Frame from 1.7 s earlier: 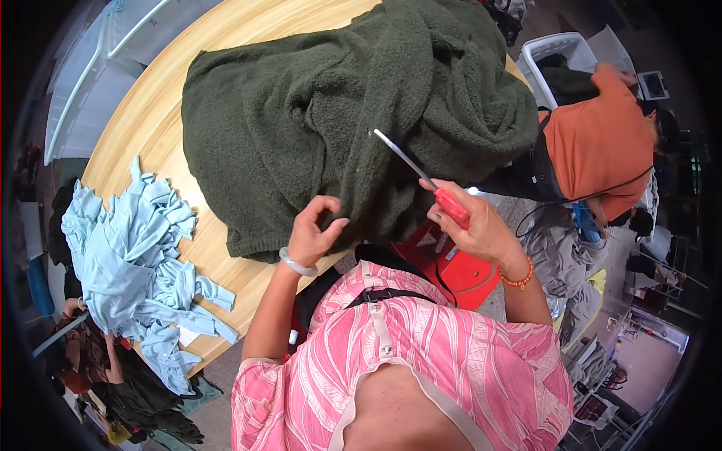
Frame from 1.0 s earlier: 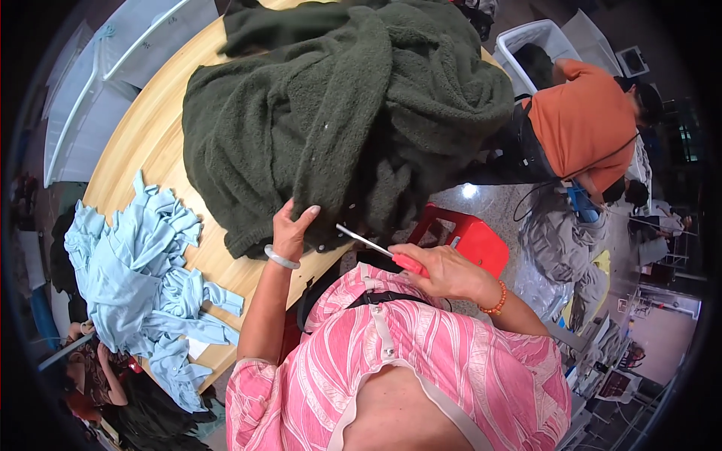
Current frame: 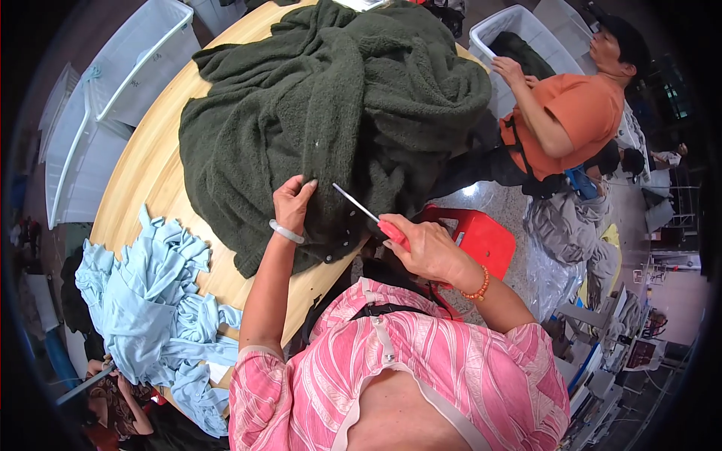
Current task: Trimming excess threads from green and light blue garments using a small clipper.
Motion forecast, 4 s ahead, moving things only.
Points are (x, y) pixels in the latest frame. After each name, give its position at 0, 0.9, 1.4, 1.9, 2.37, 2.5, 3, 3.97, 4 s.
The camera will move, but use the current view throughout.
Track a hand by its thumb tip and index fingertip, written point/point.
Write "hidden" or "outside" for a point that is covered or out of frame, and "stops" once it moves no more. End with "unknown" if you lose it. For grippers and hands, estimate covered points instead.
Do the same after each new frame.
red-handled thread clipper: (379, 222) (375, 205) (376, 198) (372, 240) (388, 224) (386, 227) (438, 165) (388, 65) (389, 65)
dark green fuzzy cardigan: (288, 158) (280, 151) (280, 154) (276, 153) (269, 169) (268, 169) (305, 109) hidden hidden
dark green fuzzy cardigan: (248, 62) (248, 62) (248, 62) (248, 62) (248, 62) (248, 62) (248, 62) (278, 31) (279, 34)
left hand: (315, 182)/(314, 178) (313, 155)/(310, 156) (319, 164)/(318, 162) (303, 169)/(304, 162) (211, 182)/(199, 189) (219, 180)/(203, 190) (255, 73)/(276, 62) (320, 16)/(294, 4) (324, 20)/(299, 6)
right hand: (390, 244)/(386, 218) (388, 227)/(384, 200) (385, 224)/(383, 199) (386, 256)/(381, 233) (396, 246)/(395, 222) (392, 248)/(393, 223) (432, 194)/(436, 158) (388, 73)/(385, 58) (389, 74)/(386, 60)

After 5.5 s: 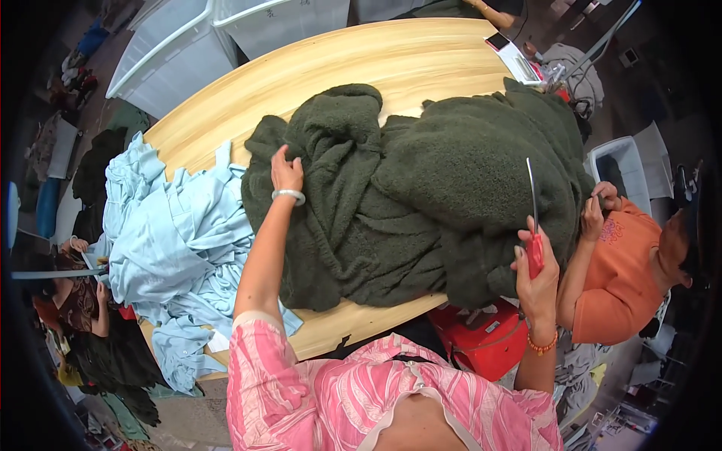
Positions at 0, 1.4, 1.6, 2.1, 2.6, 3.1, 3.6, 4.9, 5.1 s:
red-handled thread clipper: (535, 231) (399, 267) (395, 270) (385, 298) (386, 298) (365, 307) (362, 296) (412, 285) (393, 310)
dark green fuzzy cardigan: (316, 180) (302, 178) (304, 184) (301, 193) (300, 196) (301, 194) (306, 194) (291, 185) (297, 185)
left hand: (298, 157)/(285, 146) (340, 224)/(348, 203) (344, 237)/(352, 214) (332, 269)/(338, 245) (333, 272)/(340, 250) (311, 272)/(312, 258) (314, 270)/(314, 254) (351, 268)/(340, 243) (327, 253)/(326, 247)
right hand: (524, 247)/(535, 216) (408, 288)/(409, 269) (403, 287)/(404, 270) (398, 309)/(396, 292) (397, 313)/(395, 296) (382, 319)/(378, 304) (375, 311)/(375, 299) (420, 301)/(420, 284) (405, 321)/(401, 307)

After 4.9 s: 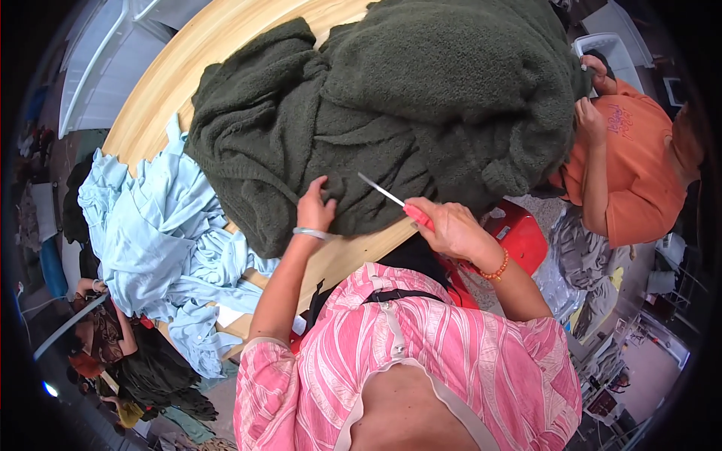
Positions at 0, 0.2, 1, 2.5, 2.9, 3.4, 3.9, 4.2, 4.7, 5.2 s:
red-handled thread clipper: (405, 206) (390, 239) (369, 230) (338, 208) (340, 192) (329, 187) (343, 216) (326, 240) (353, 221) (439, 197)
dark green fuzzy cardigan: (257, 135) (265, 133) (257, 146) (257, 133) (256, 127) (255, 129) (258, 148) (259, 150) (259, 127) outside
left hand: (340, 202)/(322, 179) (311, 193)/(309, 187) (252, 249)/(247, 224) (285, 186)/(270, 178) (289, 170)/(281, 164) (286, 175)/(282, 174) (270, 225)/(254, 213) (274, 226)/(272, 223) (271, 193)/(238, 177) unknown
right hand: (418, 223)/(414, 203) (405, 249)/(398, 234) (386, 242)/(377, 221) (353, 227)/(348, 208) (353, 211)/(351, 193) (343, 211)/(345, 196) (356, 230)/(351, 215) (343, 257)/(339, 242) (370, 238)/(365, 219) (449, 222)/(445, 200)

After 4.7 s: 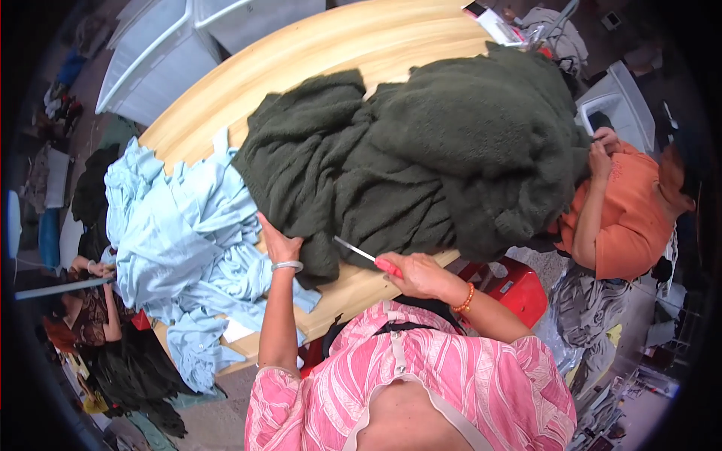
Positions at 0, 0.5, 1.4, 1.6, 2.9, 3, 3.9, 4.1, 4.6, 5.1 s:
red-handled thread clipper: (376, 260) (450, 244) (472, 276) (453, 271) (347, 287) (345, 288) (412, 287) (460, 337) (442, 381) (448, 385)
dark green fuzzy cardigan: (296, 169) (411, 42) hidden hidden hidden hidden hidden hidden hidden hidden
left hand: (297, 231)/(269, 211) outside (536, 208)/(547, 189) (385, 280)/(381, 266) (267, 370)/(250, 347) (265, 369)/(248, 346) (255, 361)/(241, 341) (256, 357)/(246, 341) (248, 347)/(239, 335) (247, 337)/(240, 327)
right hand: (390, 276)/(386, 259) (458, 264)/(455, 247) (474, 292)/(472, 276) (462, 285)/(452, 269) (368, 292)/(355, 269) (365, 294)/(352, 269) (399, 304)/(412, 296) (448, 349)/(453, 350) (437, 385)/(440, 386) (443, 390)/(443, 389)

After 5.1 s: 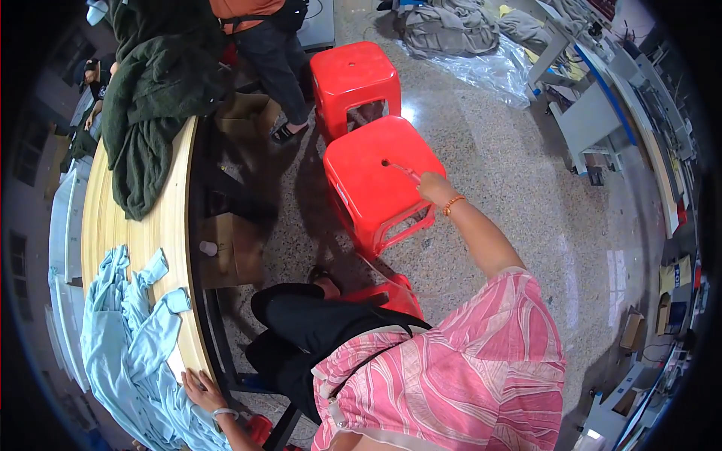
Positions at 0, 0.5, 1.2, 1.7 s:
red-handled thread clipper: (412, 175) (394, 168) (365, 205) hidden
left hand: (199, 373)/(186, 370) (218, 394)/(204, 393) outside outside
right hand: (418, 184)/(420, 184) (393, 181)/(396, 171) (367, 220)/(360, 197) (240, 354)/(224, 348)

